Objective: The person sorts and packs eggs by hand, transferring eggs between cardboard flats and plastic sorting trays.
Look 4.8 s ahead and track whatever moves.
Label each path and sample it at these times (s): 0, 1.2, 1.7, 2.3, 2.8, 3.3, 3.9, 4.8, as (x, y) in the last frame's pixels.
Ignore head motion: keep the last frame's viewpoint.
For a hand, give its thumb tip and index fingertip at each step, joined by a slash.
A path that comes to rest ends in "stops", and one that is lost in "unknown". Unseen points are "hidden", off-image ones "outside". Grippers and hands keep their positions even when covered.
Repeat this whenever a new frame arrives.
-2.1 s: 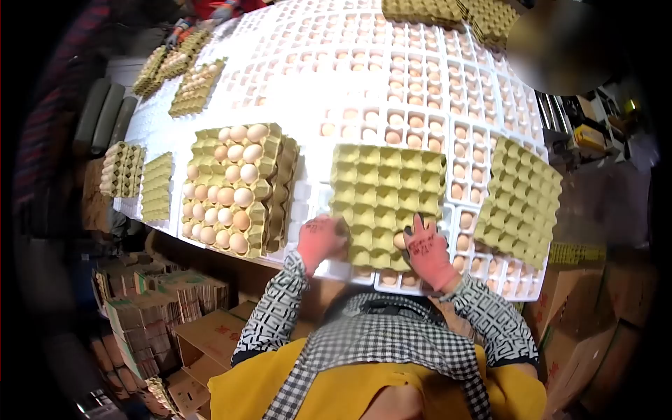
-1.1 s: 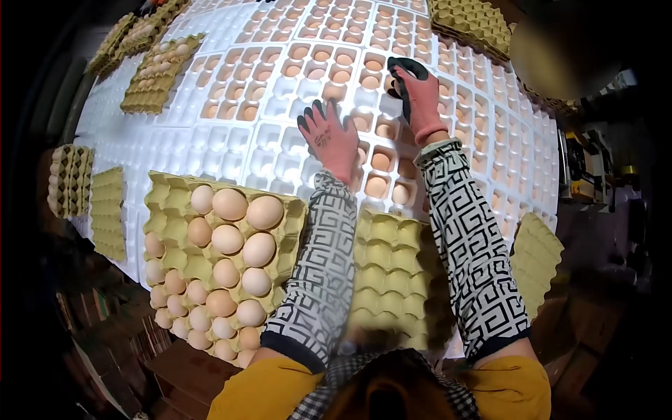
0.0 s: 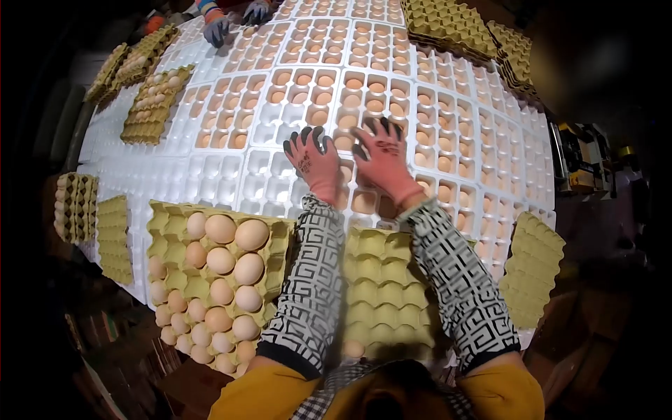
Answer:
empty yellow-green cardboard egg flat: (386, 294) (406, 296) (571, 293) (531, 265) (532, 224) (526, 225) stops
left hand: (327, 139)/(320, 130) (341, 189)/(316, 164) (343, 138)/(316, 127) (376, 380)/(380, 362) (256, 394)/(237, 377) (185, 278)/(180, 246) (180, 245)/(184, 217) (303, 305)/(292, 259)
right hand: (357, 154)/(358, 130) (422, 371)/(422, 352) (548, 348)/(562, 341) (518, 329)/(531, 305) (535, 292)/(551, 270) (242, 247)/(263, 220) (236, 243)/(243, 211) (432, 265)/(423, 252)

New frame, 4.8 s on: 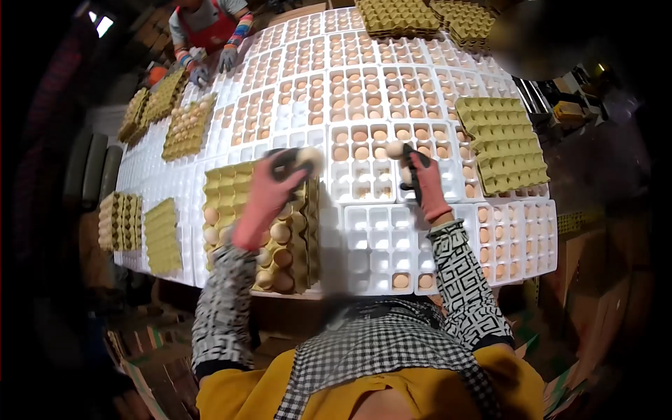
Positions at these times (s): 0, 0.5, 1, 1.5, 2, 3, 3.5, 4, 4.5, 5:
cracked white egg: hidden hidden hidden hidden hidden hidden (256, 259) (245, 252) (244, 230) (244, 209)
pale egg: hidden (278, 211) (284, 204) (293, 197) (338, 228) hidden hidden hidden hidden hidden
pale brown egg: hidden (279, 233) (279, 233) (279, 233) (294, 208) hidden hidden hidden hidden hidden
brown egg: hidden hidden hidden hidden hidden hidden (220, 240) (167, 233) (173, 233) (179, 233)
cream egg: hidden hidden hidden hidden hidden hidden hidden hidden (200, 234) (186, 209)
left hand: (310, 170)/(303, 153) (344, 173)/(330, 158) (285, 172)/(278, 149) (250, 224)/(252, 197) (249, 251)/(251, 228) (421, 170)/(408, 154) (321, 241)/(315, 211) (175, 237)/(176, 224) (197, 239)/(193, 220) (175, 211)/(182, 201)
right hand: (400, 154)/(395, 154) (372, 181)/(372, 165) (377, 187)/(377, 170) (279, 210)/(271, 182) (290, 232)/(285, 204) (445, 185)/(452, 165) (437, 198)/(441, 178) (252, 258)/(246, 233) (235, 247)/(237, 234) (224, 213)/(216, 192)

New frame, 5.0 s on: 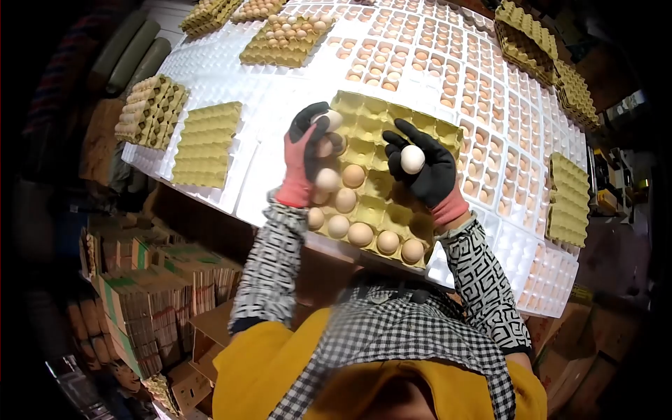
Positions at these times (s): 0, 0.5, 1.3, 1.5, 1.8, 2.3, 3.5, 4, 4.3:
cracked white egg: (413, 159) (416, 152) (420, 144) stops
brown egg: (324, 147) (281, 146) (275, 149) (274, 150) hidden hidden hidden hidden hidden
cream egg: (330, 121) (285, 123) (286, 127) (286, 128) (360, 223) hidden hidden hidden hidden
light brown egg: (337, 143) (337, 143) (335, 140) (277, 116) (328, 238) hidden hidden hidden hidden
left hand: (316, 116)/(324, 107) (267, 125)/(273, 112) (329, 151)/(329, 125) (262, 126)/(285, 117) (357, 222)/(372, 197) (479, 231)/(472, 205) (303, 229)/(287, 189) (316, 236)/(306, 204) (310, 224)/(296, 205)
right hand: (405, 153)/(399, 124) (365, 163)/(378, 126) (342, 176)/(344, 158) (315, 202)/(319, 196) (436, 228)/(429, 206) (501, 243)/(511, 232) (369, 253)/(368, 218) (423, 258)/(417, 241) (513, 261)/(523, 247)

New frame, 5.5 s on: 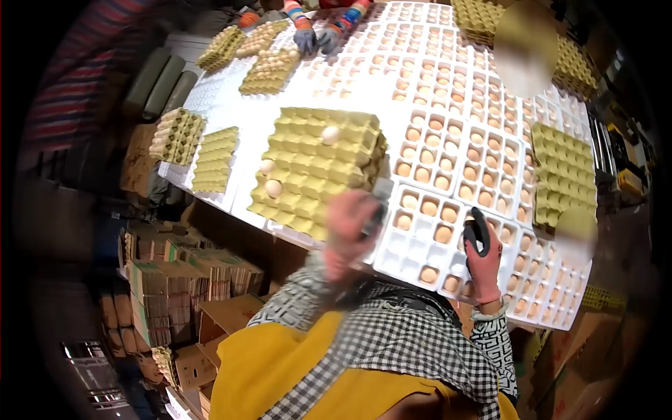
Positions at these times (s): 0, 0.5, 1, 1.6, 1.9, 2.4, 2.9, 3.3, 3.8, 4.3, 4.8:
yellow-green cardboard egg flat: (313, 170) (316, 170) (378, 106) (471, 163) (468, 169) (461, 180) (461, 180) (461, 180) (461, 180) (466, 178) (538, 171)
cracked white egg: (330, 134) (330, 134) (404, 56) (499, 140) (495, 149) (513, 161) (516, 150) (418, 34) (408, 44) stops
pale brown egg: (267, 166) (267, 166) (314, 97) (432, 140) (427, 146) (420, 154) hidden hidden hidden hidden hidden
pale brown egg: (273, 188) (273, 188) (326, 121) (442, 161) (440, 173) (444, 168) (443, 172) (354, 42) (367, 55) (367, 55) hidden
left hand: (378, 216)/(375, 197) (263, 185)/(258, 165) (256, 138)/(259, 116) (331, 162)/(338, 143) (426, 162)/(440, 150) (426, 143)/(434, 141) (436, 172)/(439, 156) (358, 42)/(355, 40) (351, 52)/(344, 43) (301, 113)/(307, 100) (308, 168)/(305, 142)
right hand: (468, 237)/(475, 213) (340, 198)/(362, 164) (428, 132)/(443, 105) (506, 201)/(516, 185) (502, 174)/(515, 155) (519, 161)/(522, 147) (515, 147)/(512, 139) (412, 33)/(409, 30) (416, 45)/(415, 42) (440, 222)/(457, 193) (521, 233)/(541, 204)

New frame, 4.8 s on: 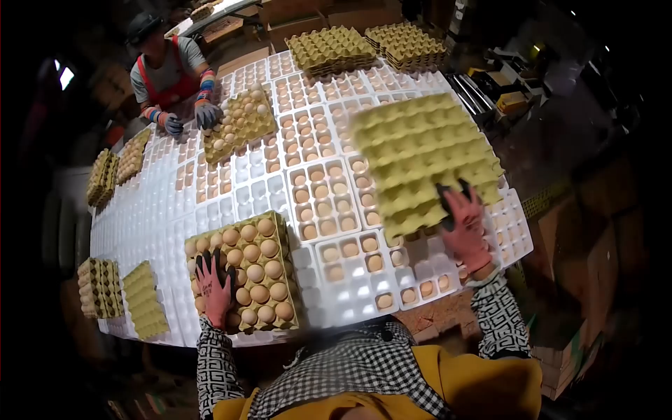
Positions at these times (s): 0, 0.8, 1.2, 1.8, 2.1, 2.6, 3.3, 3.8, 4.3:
yellow-green cardboard egg flat: (425, 163) (452, 150) stops
brown egg: (266, 227) (266, 227) (258, 212) hidden hidden hidden hidden hidden hidden
left hand: (230, 278)/(214, 255) (211, 266)/(201, 247) (213, 249)/(212, 225) (175, 245)/(173, 229) (199, 255)/(196, 241) (173, 252)/(192, 239) (403, 294)/(402, 271) (386, 291)/(387, 269) (253, 283)/(251, 267)
right hand: (439, 224)/(443, 192) (321, 240)/(319, 212) (256, 219)/(252, 202) (207, 240)/(212, 230) (228, 237)/(229, 219) (253, 236)/(254, 222) (437, 255)/(443, 233) (433, 269)/(437, 251) (275, 280)/(268, 251)

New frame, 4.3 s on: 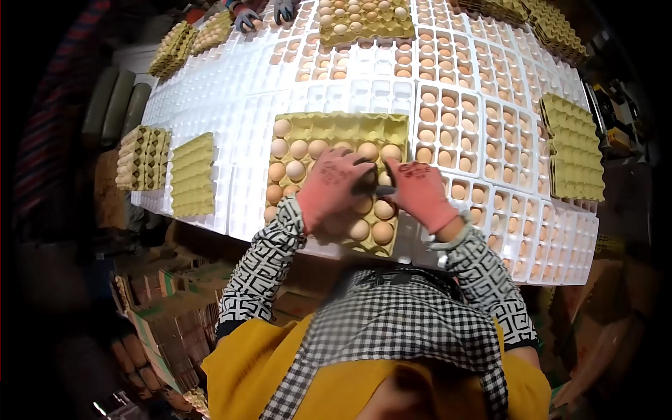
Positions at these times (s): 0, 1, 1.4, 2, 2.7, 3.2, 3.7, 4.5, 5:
brown egg: hidden hidden hidden (397, 213) (392, 187) (387, 136) (382, 98) hidden hidden
light brown egg: hidden hidden hidden (359, 203) (359, 203) (360, 173) (361, 117) hidden hidden
pale egg: hidden hidden hidden hidden hidden hidden (290, 160) (290, 160) (286, 148)
left hand: (363, 190)/(370, 170) (358, 234)/(372, 205) (458, 230)/(456, 207) (426, 272)/(437, 253) (286, 192)/(293, 168) (299, 153)/(306, 131) (354, 80)/(345, 79) (308, 101)/(323, 87) (292, 163)/(301, 137)
right hand: (388, 195)/(393, 159) (398, 181)/(406, 153) (511, 262)/(526, 249) (445, 267)/(445, 252) (416, 193)/(402, 173) (357, 190)/(363, 157) (360, 132)/(370, 106) (397, 93)/(398, 76) (317, 177)/(321, 145)

